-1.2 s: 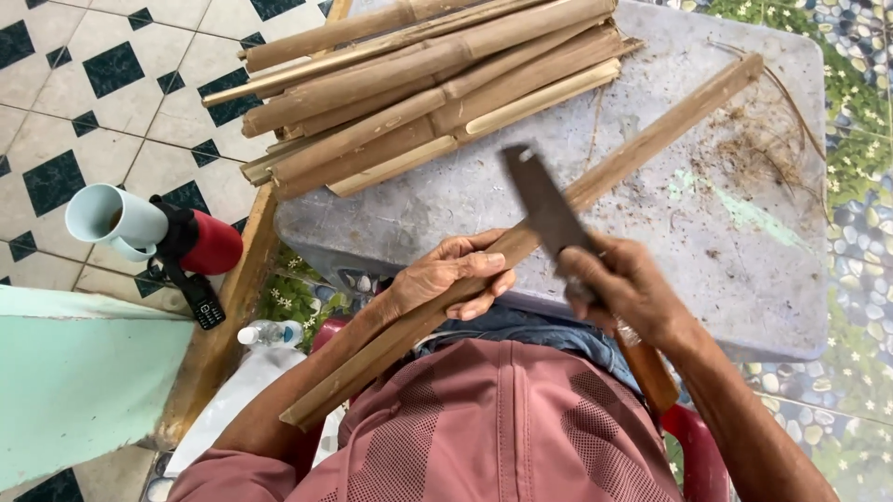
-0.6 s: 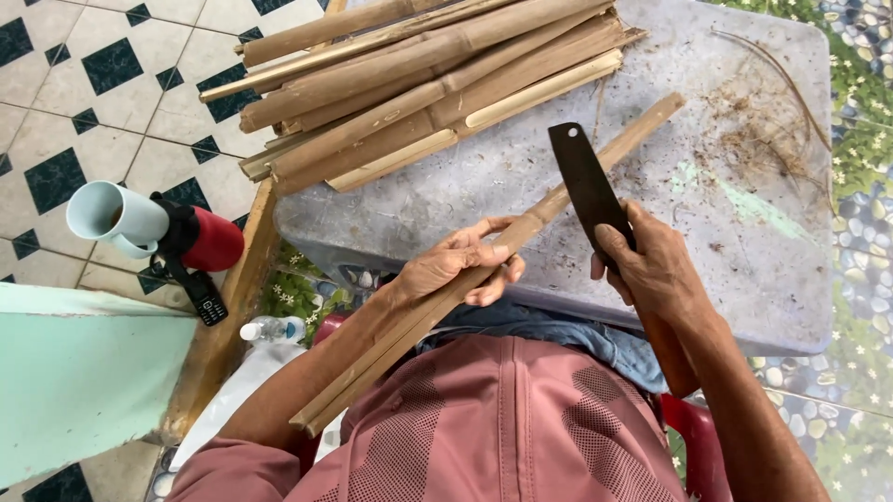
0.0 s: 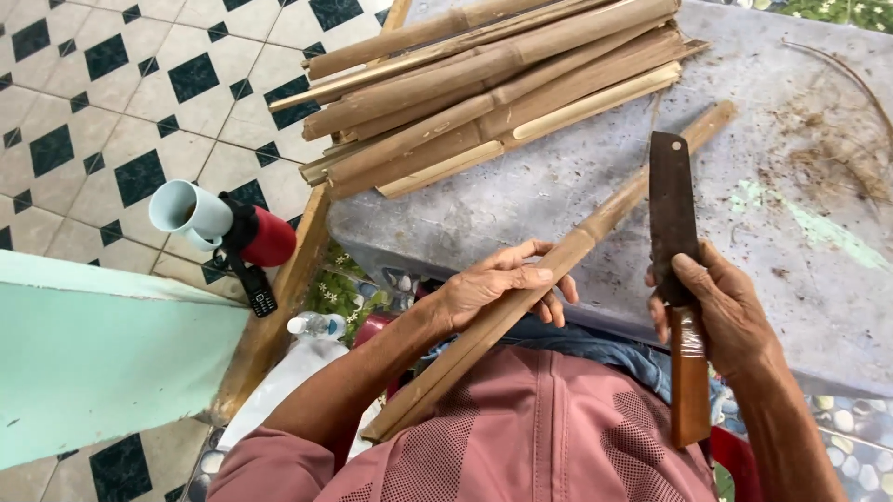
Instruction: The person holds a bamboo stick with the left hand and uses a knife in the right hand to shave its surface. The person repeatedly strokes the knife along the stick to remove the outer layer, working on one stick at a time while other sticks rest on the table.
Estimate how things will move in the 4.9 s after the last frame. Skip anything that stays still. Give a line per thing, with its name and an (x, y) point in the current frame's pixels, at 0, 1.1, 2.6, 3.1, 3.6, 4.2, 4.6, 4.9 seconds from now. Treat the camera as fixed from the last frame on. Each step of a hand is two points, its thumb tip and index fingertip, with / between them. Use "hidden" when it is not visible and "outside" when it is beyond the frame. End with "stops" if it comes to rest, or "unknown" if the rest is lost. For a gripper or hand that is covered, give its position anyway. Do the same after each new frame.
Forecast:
split bamboo stick: (554, 266) (563, 272) (589, 253) (608, 267) (587, 254) (579, 251) stops
wooden-handled knife: (679, 286) hidden (694, 243) (721, 283) (692, 268) (681, 263) (682, 255) (684, 262)
left hand: (554, 278)/(576, 262) (554, 289)/(580, 255) (561, 283)/(583, 272) (582, 287)/(592, 274) (568, 273)/(586, 263) (560, 268)/(584, 263) stops

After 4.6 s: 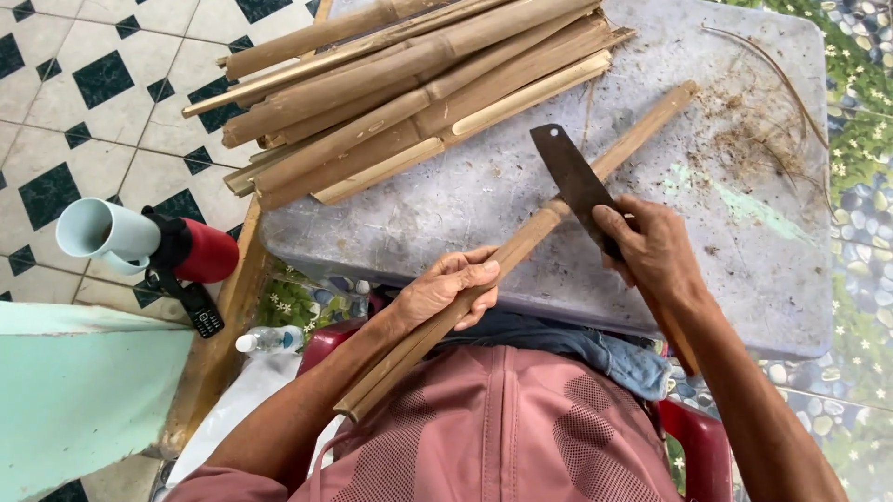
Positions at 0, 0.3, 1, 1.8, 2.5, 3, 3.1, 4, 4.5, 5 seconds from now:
wooden-handled knife: (615, 243) (617, 250) (615, 246) (640, 252) (605, 258) (607, 247) (605, 251) (641, 235) (643, 230) (656, 229)
right hand: (590, 223)/(592, 240) (601, 223)/(605, 247) (588, 219)/(593, 242) (623, 219)/(621, 232) (587, 224)/(591, 241) (587, 218)/(591, 238) (588, 221)/(592, 240) (624, 196)/(626, 210) (627, 188)/(630, 203) (642, 194)/(639, 196)

